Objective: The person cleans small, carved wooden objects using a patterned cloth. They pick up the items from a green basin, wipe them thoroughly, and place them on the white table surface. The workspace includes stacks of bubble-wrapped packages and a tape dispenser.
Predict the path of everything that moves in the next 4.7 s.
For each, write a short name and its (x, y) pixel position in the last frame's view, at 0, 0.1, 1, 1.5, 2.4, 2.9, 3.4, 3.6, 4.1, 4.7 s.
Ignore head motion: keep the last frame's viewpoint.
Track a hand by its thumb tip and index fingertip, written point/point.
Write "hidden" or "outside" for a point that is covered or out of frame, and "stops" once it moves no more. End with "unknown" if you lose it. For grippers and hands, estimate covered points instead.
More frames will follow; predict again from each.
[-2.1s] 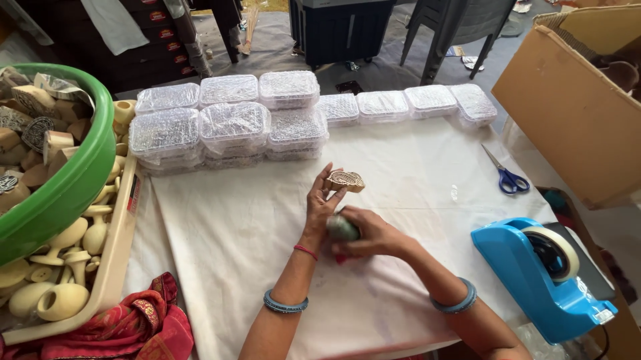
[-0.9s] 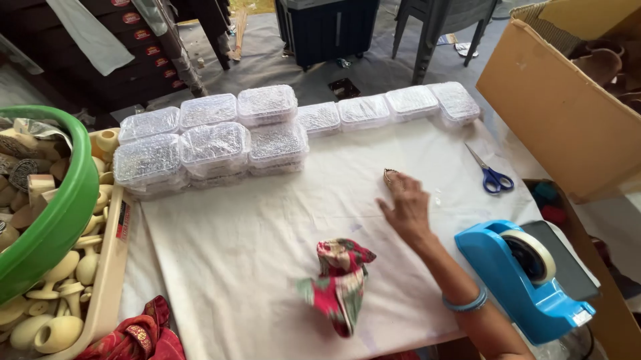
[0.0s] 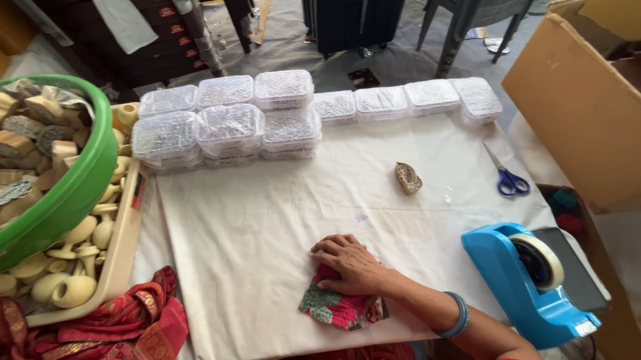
red and green patterned cloth: (339, 300) (338, 297) (325, 297) (343, 255) (318, 225) (320, 228) (318, 230) (319, 232) (306, 240) (314, 238)
right hand: (320, 289)/(311, 257) (318, 283)/(311, 255) (331, 288)/(315, 264) (357, 240)/(339, 229) (330, 221)/(319, 209) (333, 213)/(322, 209) (331, 229)/(318, 216) (331, 243)/(317, 216) (317, 242)/(301, 220) (324, 239)/(309, 216)

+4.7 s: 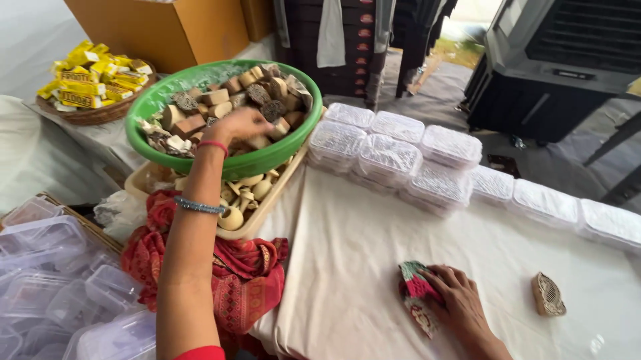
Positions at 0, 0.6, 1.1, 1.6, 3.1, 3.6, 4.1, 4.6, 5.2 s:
red and green patterned cloth: (418, 292) (419, 293) (419, 292) (418, 293) (418, 292) (493, 268) (491, 276) (486, 273) (458, 289)
oval carved wooden block: hidden hidden hidden hidden (236, 101) (446, 270) (447, 271) (444, 274) (446, 269)
left hand: (266, 129)/(263, 122) (258, 130)/(251, 101) (270, 122)/(262, 95) (263, 102)/(265, 91) (240, 123)/(228, 111) (440, 273)/(425, 262) (437, 289)/(443, 252) (437, 297)/(464, 259) (447, 299)/(452, 253)
right hand: (425, 299)/(420, 269) (429, 301)/(421, 267) (427, 300)/(422, 267) (428, 303)/(421, 268) (418, 301)/(422, 272) (500, 267)/(501, 250) (517, 263)/(506, 258) (483, 270)/(497, 251) (452, 290)/(447, 276)

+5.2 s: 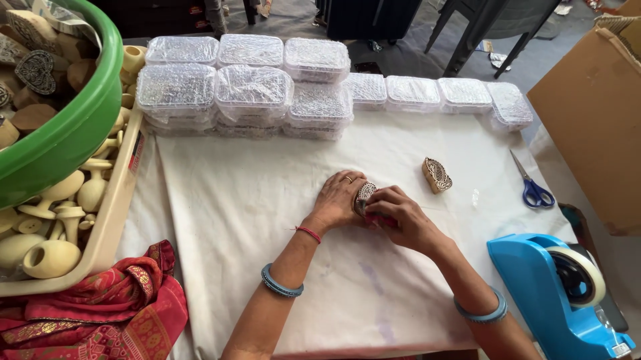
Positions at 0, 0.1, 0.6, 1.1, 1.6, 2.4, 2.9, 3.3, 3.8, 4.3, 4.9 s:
red and green patterned cloth: (381, 217) (382, 216) (374, 229) (378, 225) (374, 228) (379, 202) (399, 186) (398, 200) (390, 208) (395, 202) (397, 198)
oval carved wooden block: (365, 198) (364, 198) (366, 199) (366, 199) (365, 198) (364, 205) (368, 196) (369, 186) (360, 176) (369, 184) (370, 181)
left hand: (373, 227)/(365, 179) (373, 228)/(366, 180) (368, 220)/(367, 181) (367, 225)/(367, 179) (366, 223)/(367, 180) (368, 228)/(367, 180) (368, 224)/(368, 176) (377, 216)/(373, 167) (373, 203)/(361, 157) (380, 213)/(370, 166) (379, 202)/(365, 159)
right hand: (375, 219)/(367, 207) (373, 219)/(366, 208) (367, 229)/(360, 220) (369, 226)/(364, 214) (372, 227)/(365, 216) (374, 204)/(372, 188) (394, 189)/(392, 177) (393, 189)/(388, 177) (393, 202)/(385, 192) (395, 190)/(389, 181) (392, 189)/(391, 180)

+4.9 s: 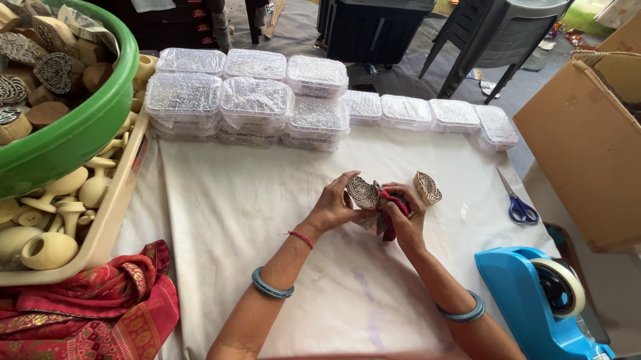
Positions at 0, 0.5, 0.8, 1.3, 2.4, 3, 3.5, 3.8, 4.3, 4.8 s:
oval carved wooden block: (363, 193) (360, 187) (367, 185) (364, 182) (363, 205) (361, 208) (373, 201) (363, 199) (365, 200) (352, 192)
left hand: (371, 214)/(358, 172) (367, 200)/(353, 176) (369, 202)/(360, 167) (363, 198)/(355, 165) (361, 182)/(367, 204) (365, 186)/(370, 202) (382, 213)/(374, 193) (374, 211)/(375, 185) (363, 182)/(362, 197) (343, 170)/(356, 190)

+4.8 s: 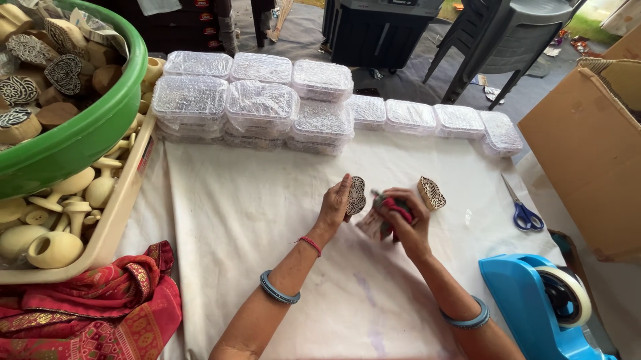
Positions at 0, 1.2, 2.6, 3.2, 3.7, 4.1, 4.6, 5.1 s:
red and green patterned cloth: (387, 215) (383, 210) (384, 214) (373, 219) (390, 210) (365, 228) (378, 209) (378, 208)
oval carved wooden block: (355, 196) (361, 194) (365, 204) (360, 207) (360, 205) (362, 195) (359, 204) (359, 205)
left hand: (346, 174)/(358, 195) (350, 180)/(362, 186) (355, 187)/(372, 193) (356, 188)/(373, 193) (351, 185)/(368, 189) stops
right hand: (384, 214)/(381, 200) (369, 214)/(381, 191) (380, 214)/(380, 193) (369, 216)/(370, 199) (383, 212)/(386, 194) (366, 229)/(358, 206) (374, 213)/(373, 193) (375, 221)/(368, 201)

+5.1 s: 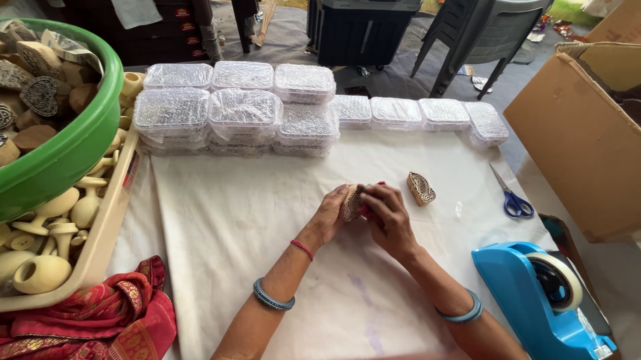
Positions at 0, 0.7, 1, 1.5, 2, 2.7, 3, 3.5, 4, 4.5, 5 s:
red and green patterned cloth: (370, 205) (385, 200) (361, 207) (365, 207) (392, 203) (395, 203) (384, 212) (382, 212) (387, 212) (378, 209) (380, 201)
oval carved wooden block: (352, 203) (354, 194) (351, 204) (359, 207) (369, 209) (373, 204) (363, 197) (361, 193) (367, 210) (356, 191) (364, 188)
left hand: (344, 184)/(361, 186) (360, 212)/(354, 174) (367, 217)/(366, 182) (368, 223)/(369, 185) (368, 229)/(380, 194) (368, 220)/(374, 184) (357, 199)/(361, 176) (356, 190)/(364, 190) (367, 208)/(369, 196) (345, 183)/(348, 184) (358, 188)/(367, 195)
right hand: (367, 218)/(359, 200) (384, 205)/(385, 184) (365, 215)/(359, 193) (373, 214)/(372, 191) (389, 195)/(388, 186) (395, 191)/(392, 186) (385, 196)/(379, 193) (376, 201)/(376, 194) (385, 194)/(377, 192) (376, 204)/(380, 188) (378, 202)/(386, 181)

